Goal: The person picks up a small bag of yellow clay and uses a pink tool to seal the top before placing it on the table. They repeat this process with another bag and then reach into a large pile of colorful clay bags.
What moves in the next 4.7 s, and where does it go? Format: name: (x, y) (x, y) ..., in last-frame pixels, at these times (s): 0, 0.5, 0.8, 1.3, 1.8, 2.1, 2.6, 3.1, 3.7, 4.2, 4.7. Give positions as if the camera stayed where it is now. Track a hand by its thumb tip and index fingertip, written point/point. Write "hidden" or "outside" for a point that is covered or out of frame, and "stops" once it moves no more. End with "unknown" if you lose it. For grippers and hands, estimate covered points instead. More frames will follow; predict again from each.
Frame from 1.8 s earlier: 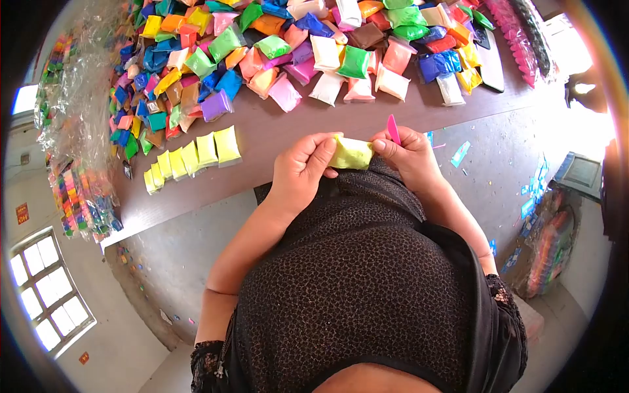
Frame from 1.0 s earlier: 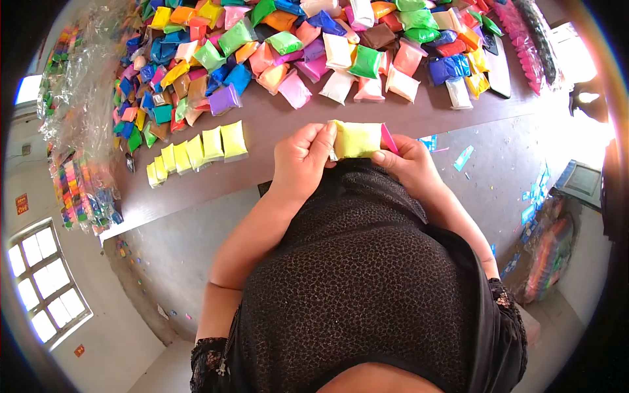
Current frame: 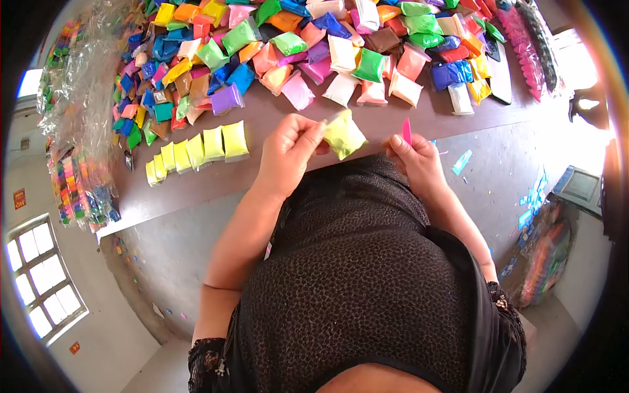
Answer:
small bag of yellow clay: (343, 135) (344, 143) (344, 136) (345, 135) (353, 140) (355, 145) (357, 147) (354, 139) (361, 135) stops
pink plastic clay tool: (407, 133) (382, 125) (382, 137) (376, 146) (378, 127) (376, 131) (375, 135) (373, 134) (387, 137) (376, 139) (374, 131)
left hand: (317, 125)/(318, 131) (349, 143)/(343, 124) (347, 137)/(340, 126) (350, 151)/(345, 116) (359, 156)/(355, 119) unknown
right hand: (387, 141)/(382, 146) (364, 135)/(360, 137) (373, 145)/(371, 149) (387, 156)/(385, 146) (374, 137)/(373, 142) (373, 139)/(370, 144) (371, 146)/(371, 145) (370, 145)/(366, 149) (396, 148)/(397, 145) (385, 150)/(387, 147) (384, 151)/(387, 145)

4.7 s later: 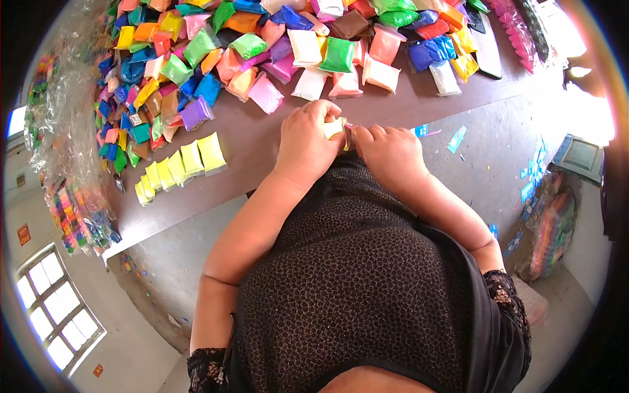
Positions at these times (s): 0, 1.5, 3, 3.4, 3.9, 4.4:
small bag of yellow clay: (335, 129) (324, 195) (326, 198) (327, 196) (366, 196) (366, 181)
pink plastic clay tool: (350, 126) (340, 169) (332, 189) (343, 189) (402, 160) (403, 150)
left hand: (341, 132)/(332, 112) (328, 197)/(328, 172) (334, 194)/(329, 172) (338, 200)/(337, 175) (377, 191)/(376, 164) (376, 184)/(374, 156)
right hand: (364, 145)/(366, 139) (339, 182)/(339, 179) (345, 194)/(341, 185) (351, 188)/(349, 188) (414, 164)/(408, 164) (395, 163)/(397, 160)

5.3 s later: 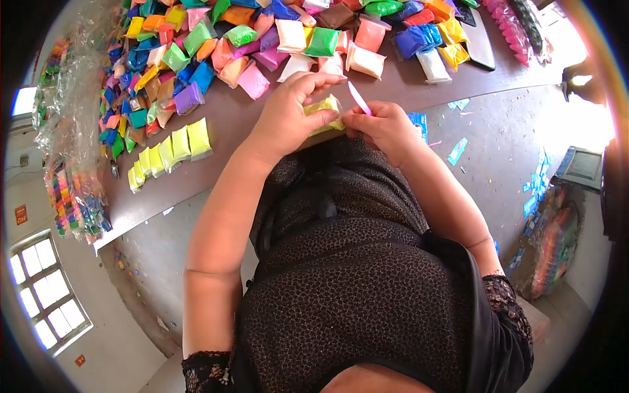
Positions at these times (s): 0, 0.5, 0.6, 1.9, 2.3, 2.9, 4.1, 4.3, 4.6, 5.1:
small bag of yellow clay: (325, 113) (329, 109) (330, 109) (331, 106) (333, 108) (330, 109) (327, 110) (317, 109) (301, 135) (294, 186)
pink plastic clay tool: (360, 100) (351, 106) (352, 106) (347, 118) (361, 119) (350, 107) (359, 87) (347, 94) (333, 104) (310, 138)
left hand: (335, 118)/(339, 87) (327, 130)/(337, 107) (329, 130)/(337, 109) (336, 125)/(333, 111) (337, 125)/(335, 114) (334, 127)/(338, 112) (333, 128)/(335, 114) (329, 120)/(314, 96) (316, 158)/(270, 118) (270, 169)/(275, 170)
right hand: (344, 115)/(346, 127) (347, 116)/(352, 123) (348, 113)/(356, 117) (366, 111)/(358, 106) (376, 109)/(372, 103) (364, 115)/(363, 109) (365, 101)/(370, 85) (336, 114)/(339, 105) (323, 117)/(327, 114) (303, 161)/(300, 158)

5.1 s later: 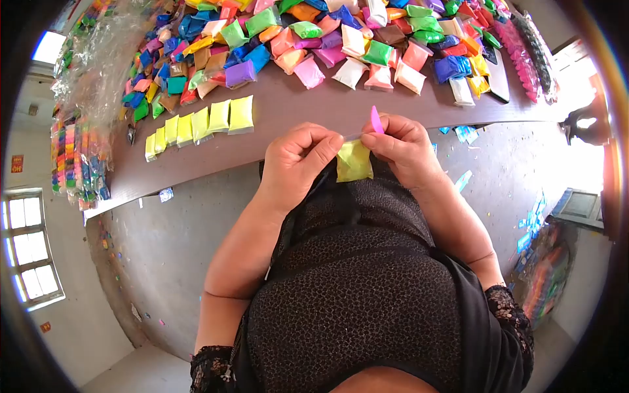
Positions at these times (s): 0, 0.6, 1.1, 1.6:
small bag of yellow clay: (354, 160) (343, 152) (345, 154) (348, 156)
right hand: (367, 138)/(363, 137) (360, 137)/(359, 135) (353, 139)/(354, 139) (362, 137)/(356, 139)

